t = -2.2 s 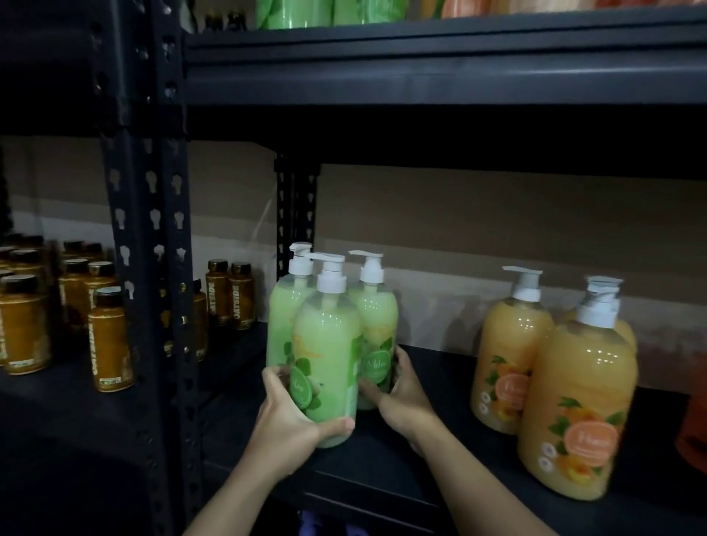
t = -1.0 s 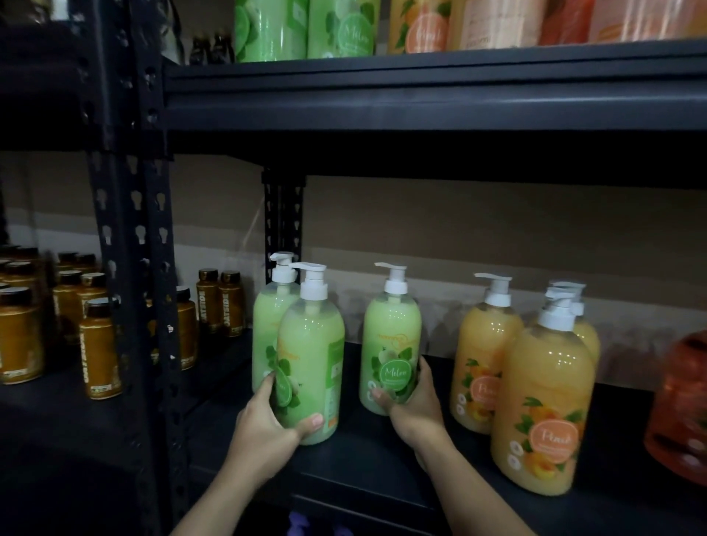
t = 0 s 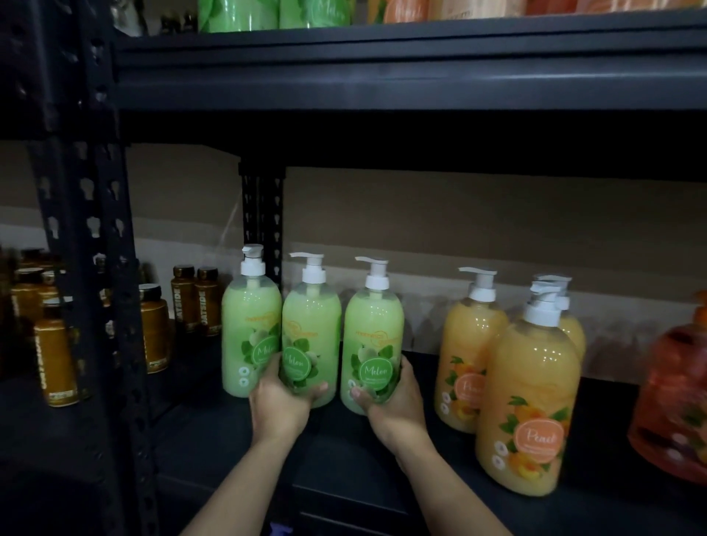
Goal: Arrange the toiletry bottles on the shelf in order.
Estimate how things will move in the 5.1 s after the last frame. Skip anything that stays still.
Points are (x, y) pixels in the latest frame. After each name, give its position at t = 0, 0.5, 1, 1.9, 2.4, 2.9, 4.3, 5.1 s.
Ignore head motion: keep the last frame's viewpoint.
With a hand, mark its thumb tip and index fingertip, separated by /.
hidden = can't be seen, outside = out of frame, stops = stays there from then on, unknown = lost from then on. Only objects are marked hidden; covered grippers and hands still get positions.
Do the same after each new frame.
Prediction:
green melon pump bottle: (310, 337) (312, 337) (316, 339) (321, 338) (322, 340) (296, 344) stops
green melon pump bottle: (251, 329) (251, 329) (251, 329) (251, 329) (251, 329) (251, 329) (274, 367) (321, 364)
left hand: (328, 388)/(294, 361) (331, 386)/(294, 360) (329, 384)/(297, 362) (329, 381)/(295, 359) (330, 384)/(297, 363) (272, 386)/(256, 382) (286, 410)/(258, 381) (332, 403)/(297, 371)
right hand: (343, 390)/(381, 355) (344, 391)/(380, 358) (345, 386)/(375, 357) (348, 393)/(379, 363) (347, 393)/(379, 363) (358, 408)/(402, 389) (341, 445)/(370, 411) (368, 439)/(386, 409)

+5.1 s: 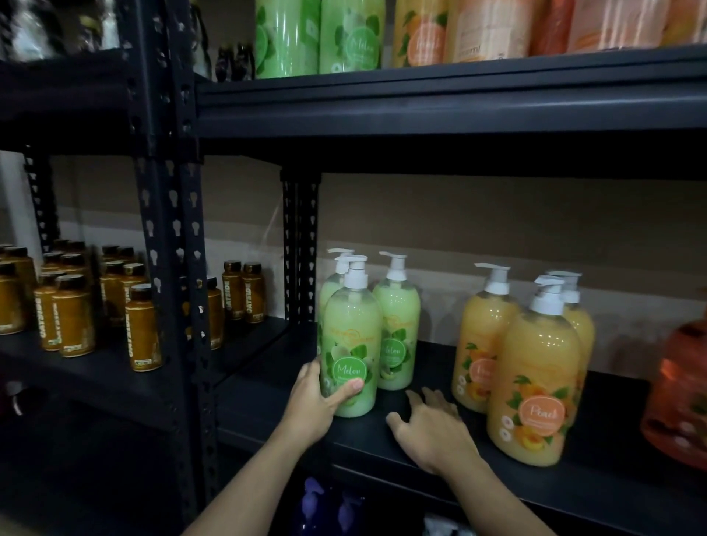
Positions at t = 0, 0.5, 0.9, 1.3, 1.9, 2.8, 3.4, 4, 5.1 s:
green melon pump bottle: (330, 298) (330, 298) (330, 298) (320, 294) (318, 307) stops
green melon pump bottle: (398, 328) (398, 328) (398, 328) (396, 323) (398, 324) (387, 313) (381, 324) stops
left hand: (360, 378)/(331, 351) (364, 376)/(336, 349) (321, 348)/(310, 328) (334, 351)/(331, 322) (326, 343)/(322, 321) (328, 341)/(318, 320) (389, 390)/(324, 338) (374, 392)/(323, 348) (365, 391)/(326, 352)
right hand: (391, 411)/(408, 389) (390, 411)/(408, 389) (390, 374)/(416, 344) (385, 371)/(408, 335) (388, 371)/(409, 338) (381, 368)/(391, 331) (386, 399)/(402, 381) (388, 401)/(408, 384) (383, 399)/(409, 383)

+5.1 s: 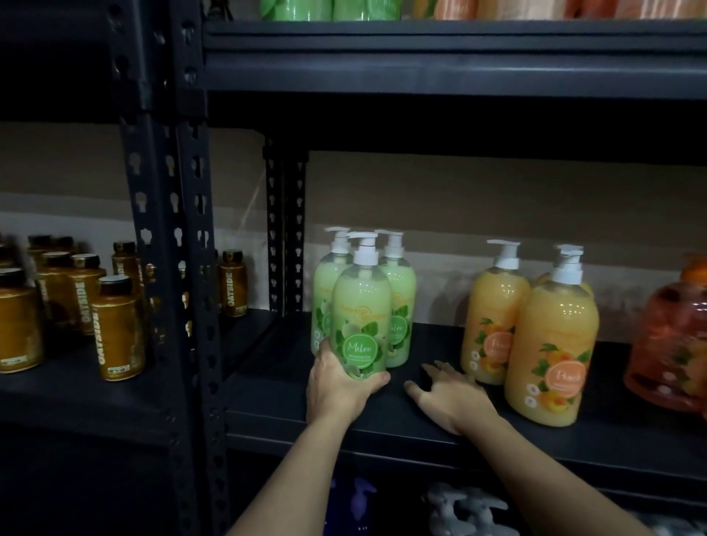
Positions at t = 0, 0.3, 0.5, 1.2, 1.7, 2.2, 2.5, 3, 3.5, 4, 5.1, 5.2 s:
green melon pump bottle: (360, 316) (361, 317) (362, 316) (361, 317) (371, 271) stops
red-orange soap bottle with orange pump: (652, 10) (652, 10) (652, 10) (652, 10) (652, 10) (652, 10) (652, 10) (652, 10) outside (600, 23) (572, 46) (574, 44)
red-orange soap bottle with orange pump: hidden hidden hidden outside outside outside outside outside outside (686, 5) outside outside
left hand: (389, 374)/(338, 339) (393, 373)/(338, 339) (393, 373)/(340, 340) (397, 380)/(331, 343) (460, 313)/(442, 313) outside outside outside outside outside/(584, 9) outside/(577, 26) outside/(582, 23)
right hand: (405, 380)/(423, 362) (407, 380)/(424, 363) (407, 379)/(425, 361) (409, 378)/(424, 366) (462, 324)/(458, 303) outside outside outside outside outside outside outside

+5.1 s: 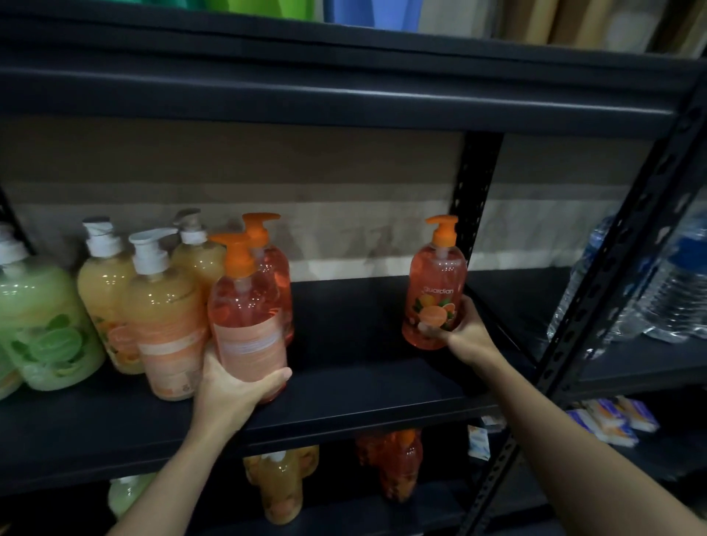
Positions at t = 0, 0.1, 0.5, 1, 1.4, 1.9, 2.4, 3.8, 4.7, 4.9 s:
red-orange soap bottle with orange pump: (247, 329) (248, 328) (249, 328) (252, 329) (287, 326) (363, 304) (385, 286) (390, 280) stops
left hand: (291, 375)/(236, 339) (293, 374)/(239, 337) (294, 379)/(244, 339) (291, 388)/(242, 334) (317, 384)/(267, 331) (392, 353)/(345, 308) (418, 334)/(368, 292) (431, 328)/(371, 298) (412, 339)/(391, 308) (417, 335)/(380, 301)
right hand: (417, 329)/(444, 297) (425, 325)/(447, 296) (430, 322)/(455, 294) (422, 326)/(454, 295) (420, 328)/(452, 296) (421, 331)/(449, 298) (420, 328)/(448, 295) (427, 324)/(447, 293) stops

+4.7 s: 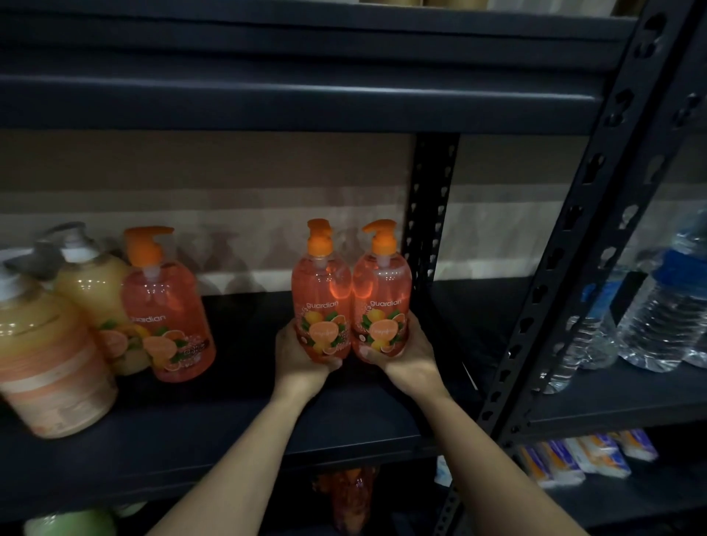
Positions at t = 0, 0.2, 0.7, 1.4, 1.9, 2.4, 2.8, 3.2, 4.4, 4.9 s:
red-orange soap bottle with orange pump: (381, 300) (382, 299) (383, 297) (386, 295) (386, 294) (389, 293) (399, 279) stops
red-orange soap bottle with orange pump: (169, 316) (169, 316) (169, 316) (169, 316) (169, 316) (169, 316) (169, 316) (169, 316) (233, 347) (328, 351)
left hand: (342, 365)/(320, 329) (345, 361)/(309, 321) (347, 361)/(310, 320) (350, 362)/(328, 327) (351, 354)/(321, 317) (348, 361)/(309, 321) (204, 380)/(209, 375) (184, 416)/(151, 381) (209, 443)/(168, 385) (293, 440)/(258, 375)
right hand: (360, 352)/(388, 312) (357, 352)/(392, 312) (362, 348)/(396, 308) (367, 347)/(388, 315) (365, 343)/(390, 310) (359, 339)/(405, 299) (328, 368)/(378, 357) (145, 378)/(204, 330) (204, 406)/(250, 359) (297, 410)/(347, 355)

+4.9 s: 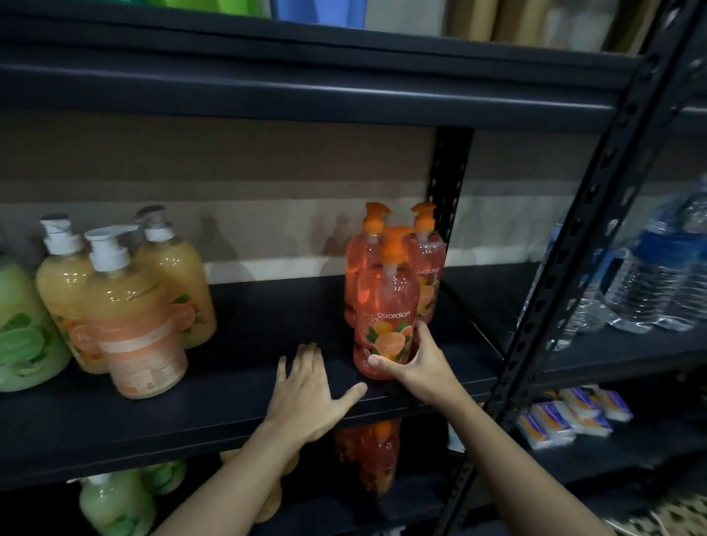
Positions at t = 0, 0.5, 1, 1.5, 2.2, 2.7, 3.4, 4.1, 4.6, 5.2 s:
red-orange soap bottle with orange pump: (386, 314) (407, 301) (408, 299) (408, 299) (416, 302) stops
yellow peach pump bottle: (130, 326) (130, 326) (130, 326) (130, 326) (130, 326) (130, 326) (142, 314) (142, 315) (142, 322) (179, 307)
yellow peach pump bottle: (178, 287) (178, 287) (178, 287) (178, 287) (178, 287) (178, 287) (182, 274) (253, 286) stops
left hand: (365, 384)/(316, 341) (371, 378)/(326, 337) (371, 377)/(328, 338) (373, 376)/(329, 337) (323, 364)/(319, 348) (188, 348)/(102, 334) (189, 358)/(101, 321) (192, 362)/(108, 326) (169, 373)/(115, 330) (194, 354)/(160, 317)
right hand: (367, 361)/(397, 319) (388, 339)/(418, 305) (392, 338)/(423, 302) (390, 341)/(428, 302) (391, 360)/(447, 328) (221, 345)/(254, 305) (187, 325)/(201, 286) (258, 331)/(274, 296) (235, 340)/(270, 294) (237, 335)/(275, 293)

